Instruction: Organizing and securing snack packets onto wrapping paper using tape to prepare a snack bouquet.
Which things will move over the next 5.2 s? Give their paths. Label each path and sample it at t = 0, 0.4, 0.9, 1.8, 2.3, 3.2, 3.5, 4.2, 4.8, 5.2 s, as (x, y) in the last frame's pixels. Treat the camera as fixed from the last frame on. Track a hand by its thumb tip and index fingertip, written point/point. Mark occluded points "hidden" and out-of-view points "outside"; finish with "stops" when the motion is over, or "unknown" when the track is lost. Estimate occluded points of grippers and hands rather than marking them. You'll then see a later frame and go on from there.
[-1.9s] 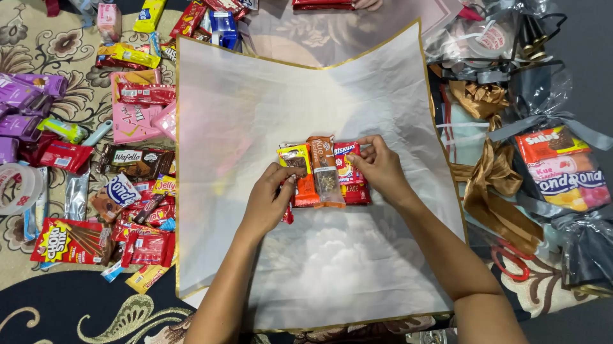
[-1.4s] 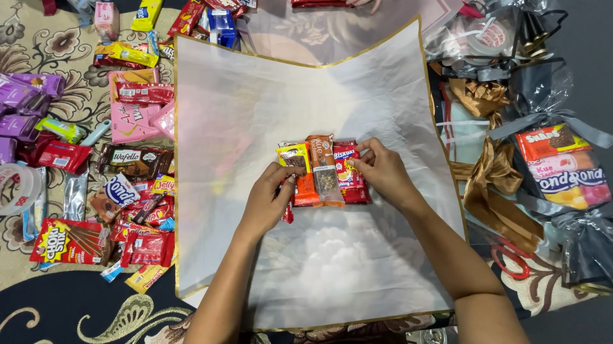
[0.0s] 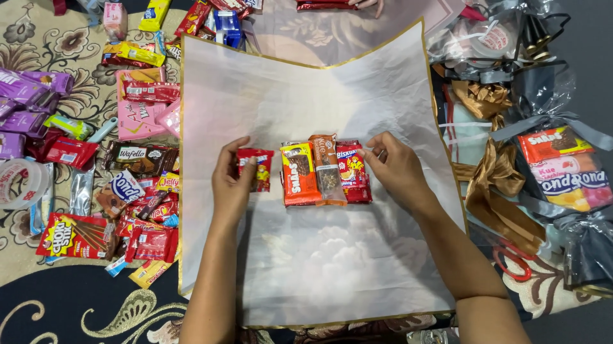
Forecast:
brown Wafello wafer packet: (142, 157) (142, 157) (142, 157) (117, 134) (194, 121) (361, 155) (353, 164) stops
red Biskuat packet: (255, 169) (159, 159) hidden hidden (143, 202) stops
left hand: (253, 161)/(246, 140) (153, 160)/(146, 141) (144, 180)/(134, 166) (147, 153)/(139, 153) (199, 148)/(188, 156) (298, 175)/(296, 161) (307, 182)/(302, 164) (307, 181)/(308, 165) (306, 182)/(315, 177) (305, 182)/(314, 177)
right hand: (362, 153)/(370, 148) (318, 205)/(320, 202) (285, 272)/(290, 266) (285, 270)/(290, 262) (293, 232)/(291, 227) (371, 155)/(376, 135) (360, 163)/(365, 143) (350, 168)/(349, 145) (348, 170)/(351, 147) (356, 163)/(358, 144)

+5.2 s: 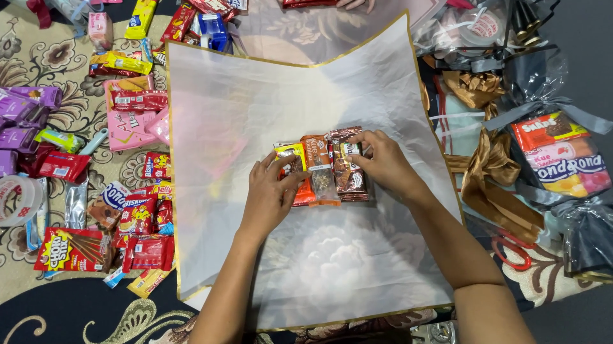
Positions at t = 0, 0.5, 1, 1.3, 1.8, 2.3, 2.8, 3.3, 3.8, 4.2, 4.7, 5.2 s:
left hand: (299, 183)/(308, 177) (300, 183)/(309, 177) (300, 182)/(309, 177) (300, 183)/(309, 178) (301, 182)/(308, 176) (302, 183)/(294, 170) (284, 171)/(294, 170) (287, 173)/(294, 170) (287, 172)/(294, 170) (291, 174)/(292, 162) (261, 162)/(266, 151) (277, 167)/(279, 153)
right hand: (350, 161)/(351, 142) (347, 165)/(344, 143) (349, 164)/(348, 143) (348, 169)/(347, 147) (344, 209)/(330, 144) (341, 208)/(330, 141) (342, 209)/(331, 140) (342, 209)/(331, 140) (342, 210)/(331, 140) (340, 212)/(331, 139) (377, 126)/(360, 115) (377, 119)/(359, 127)

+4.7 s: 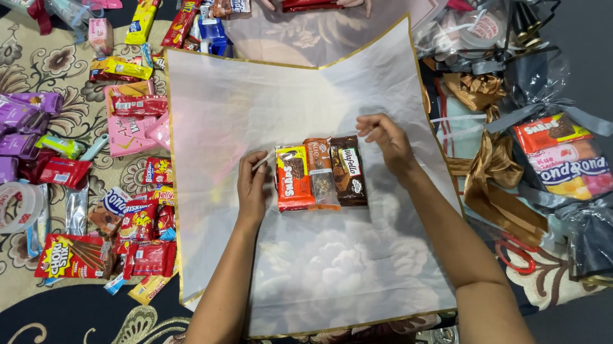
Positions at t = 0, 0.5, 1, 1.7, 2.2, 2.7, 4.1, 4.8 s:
left hand: (261, 167)/(266, 156) (277, 172)/(279, 158) (273, 170)/(278, 157) (275, 169)/(279, 157) (284, 174)/(281, 158) (287, 177)/(283, 161) (263, 174)/(271, 166) (156, 212)/(155, 204)
right hand: (376, 129)/(359, 119) (377, 122)/(359, 130) (379, 120)/(373, 120) (377, 120)/(372, 119) (373, 122)/(369, 121) (363, 134)/(362, 132) (382, 139)/(357, 128) (383, 124)/(365, 125)

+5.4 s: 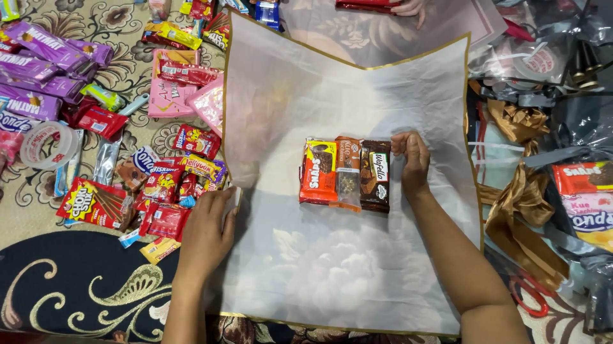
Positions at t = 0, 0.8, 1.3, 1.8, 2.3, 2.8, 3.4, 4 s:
yellow and purple Jellygum packet: (202, 167) (202, 167) (202, 167) (188, 144) (340, 180) (361, 175) (368, 178) (329, 230)
left hand: (232, 211)/(235, 190) (251, 231)/(263, 216) (199, 190)/(202, 176) (170, 150)/(174, 143) (320, 184)/(337, 186) (326, 171)/(341, 165) (247, 155)/(215, 127) (284, 212)/(291, 177)
right hand: (413, 136)/(394, 139) (416, 136)/(396, 140) (413, 135)/(395, 138) (410, 134)/(392, 139) (390, 143)/(380, 138) (362, 170)/(366, 147) (368, 163)/(367, 151) (332, 224)/(323, 211)

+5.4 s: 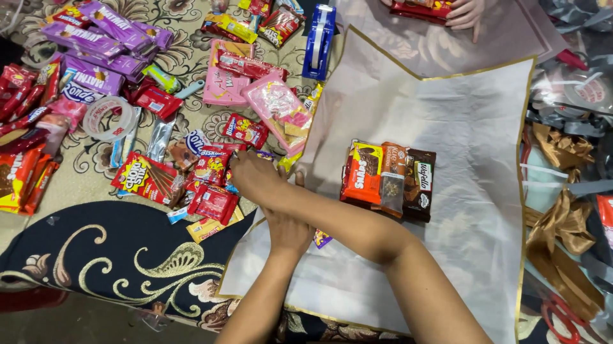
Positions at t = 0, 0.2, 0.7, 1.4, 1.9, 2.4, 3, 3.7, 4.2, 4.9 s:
yellow and purple Jellygum packet: (323, 237) (323, 237) (323, 237) (323, 237) (323, 237) (323, 237) (309, 221) (288, 194) (417, 186) (446, 183)
yellow and purple Jellygum packet: (261, 171) (261, 171) (261, 171) (261, 171) (261, 171) (252, 165) (249, 195) (246, 158) stops
red Jellygum packet: hidden hidden (226, 155) (312, 198) (322, 207) (331, 214) (344, 223) stops
small dark brown candy bar: hidden hidden (223, 166) (295, 182) (227, 171) hidden hidden hidden hidden hidden
left hand: (317, 200)/(312, 181) (319, 195)/(312, 173) (314, 203)/(301, 180) (311, 199)/(298, 187) (240, 180)/(208, 155) (250, 177)/(246, 170) (253, 199)/(239, 186) (282, 203)/(269, 177) (365, 203)/(373, 178) (357, 181)/(363, 162)
right hand: (234, 182)/(238, 170) (231, 182)/(236, 167) (245, 164)/(244, 155) (317, 193)/(315, 183) (336, 206)/(336, 195) (345, 228)/(341, 222) (313, 235)/(312, 225) (299, 204)/(298, 179) (413, 179)/(407, 168) (446, 165)/(450, 153)

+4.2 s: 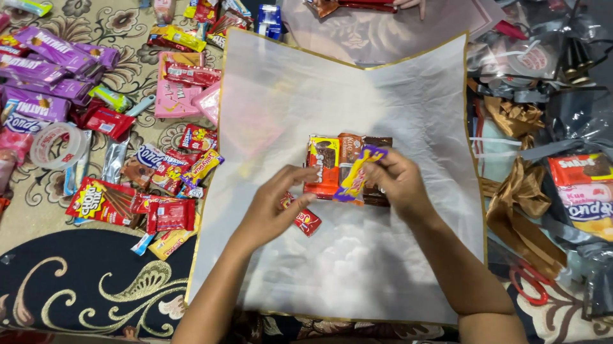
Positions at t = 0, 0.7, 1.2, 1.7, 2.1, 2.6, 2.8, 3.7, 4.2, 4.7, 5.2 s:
yellow and purple Jellygum packet: (360, 174) (396, 166) (381, 167) (394, 143) (382, 171) (376, 173) stops
left hand: (314, 197)/(319, 171) (310, 176)/(315, 156) (343, 180)/(350, 163) (347, 186)/(352, 167) (347, 186)/(352, 167) (345, 187)/(351, 167) (345, 187)/(351, 167) (344, 186)/(350, 166) (355, 188)/(359, 160) (360, 196)/(364, 173) (360, 196)/(364, 173)
right hand: (365, 167)/(359, 157) (400, 149)/(404, 137) (388, 151)/(391, 143) (408, 147)/(407, 140) (393, 178)/(387, 169) (372, 169)/(377, 148) (375, 165)/(379, 150) (371, 163)/(370, 153) (397, 159)/(397, 148) (386, 166)/(392, 148) (391, 177)/(393, 152)

